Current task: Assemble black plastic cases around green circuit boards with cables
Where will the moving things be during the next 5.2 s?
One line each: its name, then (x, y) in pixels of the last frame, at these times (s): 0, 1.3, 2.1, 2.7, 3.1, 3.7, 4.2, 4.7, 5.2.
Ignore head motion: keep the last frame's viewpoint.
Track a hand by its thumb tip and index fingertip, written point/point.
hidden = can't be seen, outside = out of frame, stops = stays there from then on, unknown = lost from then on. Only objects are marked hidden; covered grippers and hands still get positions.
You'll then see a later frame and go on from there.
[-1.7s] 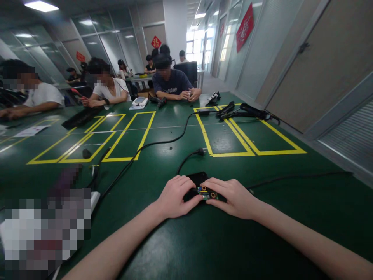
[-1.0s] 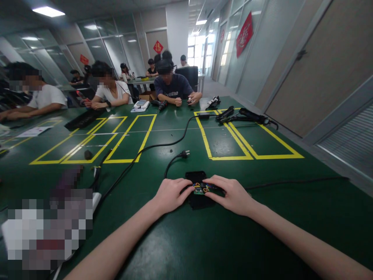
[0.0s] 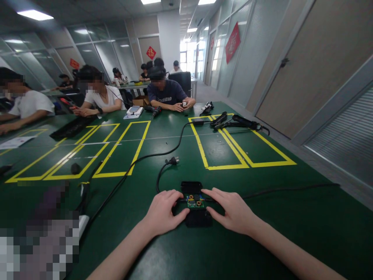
green circuit board with power cable: (195, 201) (195, 212) stops
black plastic case top half: (192, 187) (192, 187) (192, 187) (192, 187) (192, 187) (192, 187) (194, 193) (193, 197) (195, 204)
left hand: (185, 209)/(182, 203) (180, 210)/(180, 214) (183, 220)/(185, 205) (180, 211)/(183, 212) (180, 212)/(184, 217) (174, 176)/(179, 174) (173, 181)/(179, 181) (174, 182)/(181, 184) (174, 184)/(181, 185)
right hand: (208, 205)/(200, 191) (210, 206)/(220, 222) (212, 205)/(219, 221) (211, 204)/(206, 207) (210, 200)/(202, 183) (203, 184)/(199, 182) (205, 195)/(198, 183) (202, 195)/(199, 190) (200, 197)/(197, 193)

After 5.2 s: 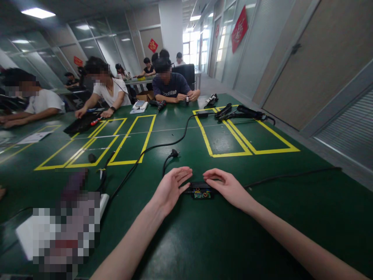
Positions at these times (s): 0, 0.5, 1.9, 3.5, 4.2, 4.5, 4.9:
green circuit board with power cable: (202, 194) hidden hidden hidden (205, 195) (213, 188) (240, 170)
black plastic case top half: (201, 185) (201, 190) hidden hidden (204, 192) (213, 186) (240, 168)
black plastic case bottom half: (203, 197) (201, 196) hidden (202, 196) (205, 199) (214, 191) (240, 173)
left hand: (181, 169)/(188, 170) (190, 174)/(194, 174) (209, 176)/(216, 181) (209, 174)/(215, 176) (178, 167)/(180, 172) (177, 171)/(177, 176) (191, 183)/(194, 184)
right hand: (205, 180)/(203, 178) (205, 189)/(198, 186) (194, 188)/(208, 189) (187, 183)/(203, 187) (204, 201)/(198, 193) (212, 194)/(207, 187) unknown

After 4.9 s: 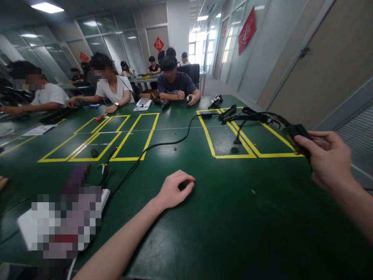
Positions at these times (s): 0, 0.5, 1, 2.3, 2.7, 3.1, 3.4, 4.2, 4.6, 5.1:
green circuit board with power cable: (243, 172) (267, 157) hidden (261, 157) (231, 167) (230, 170) (229, 171) (202, 194) (201, 193) (198, 191)
black plastic case top half: (243, 170) (268, 155) hidden hidden (200, 176) stops
black plastic case bottom half: (242, 174) (267, 159) hidden (250, 158) (196, 187) (200, 192) (199, 197) (200, 206) stops
left hand: (192, 182)/(195, 184) (192, 184)/(195, 184) (192, 185)/(195, 187) (192, 184)/(195, 187) (195, 191)/(199, 181) (196, 193)/(199, 187) (199, 205)/(203, 192) (202, 205)/(189, 198) (197, 202)/(185, 199) (195, 196)/(191, 187)

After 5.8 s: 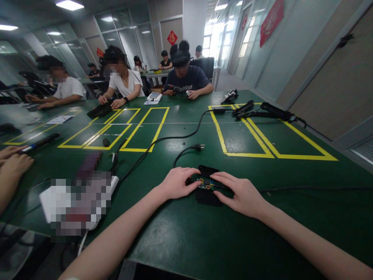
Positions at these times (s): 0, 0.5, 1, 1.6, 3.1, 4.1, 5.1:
green circuit board with power cable: (205, 184) (206, 183) (206, 180) (210, 193) stops
black plastic case top half: (208, 170) (208, 170) (208, 170) (208, 170) (208, 170) (212, 184) (212, 183)
left hand: (200, 183)/(200, 175) (199, 181)/(198, 177) (198, 176)/(195, 177) (197, 179)/(184, 190) (201, 183)/(193, 190) (202, 181)/(210, 180) (200, 176)/(202, 181)
right hand: (217, 190)/(208, 178) (218, 188)/(206, 179) (223, 178)/(226, 187) (229, 186)/(234, 200) (223, 191)/(224, 198) (218, 184)/(214, 178) (222, 182)/(215, 181)

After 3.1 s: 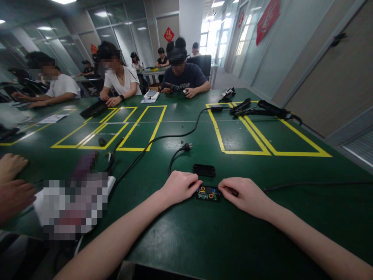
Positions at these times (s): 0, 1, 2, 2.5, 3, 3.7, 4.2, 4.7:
black plastic case top half: (204, 170) (210, 183) (210, 182) (209, 182) (209, 183) (209, 191) stops
left hand: (200, 182)/(191, 189) (200, 180)/(208, 178) (199, 175)/(201, 179) (197, 179)/(202, 181) (197, 181)/(201, 184) (200, 179)/(201, 185) (202, 184)/(205, 186) (201, 184)/(204, 187)
right hand: (221, 189)/(222, 196) (216, 182)/(212, 177) (220, 180)/(213, 180) (218, 182)/(211, 180) (220, 180)/(212, 182) (223, 181)/(220, 195) (223, 182)/(216, 192) (232, 169)/(251, 188)

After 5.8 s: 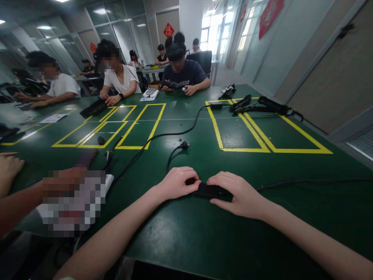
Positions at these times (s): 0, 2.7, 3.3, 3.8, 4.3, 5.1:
green circuit board with power cable: hidden hidden (283, 142) (276, 143) (237, 160) (219, 172)
black plastic case top half: (209, 190) hidden hidden hidden (199, 176) (202, 178)
black plastic case bottom half: (209, 196) hidden (270, 145) (270, 145) (196, 183) (202, 198)
left hand: (198, 182)/(196, 186) (203, 184)/(203, 184) (202, 185)/(203, 184) (202, 185)/(204, 183) (202, 190)/(205, 172) (196, 188)/(201, 177)

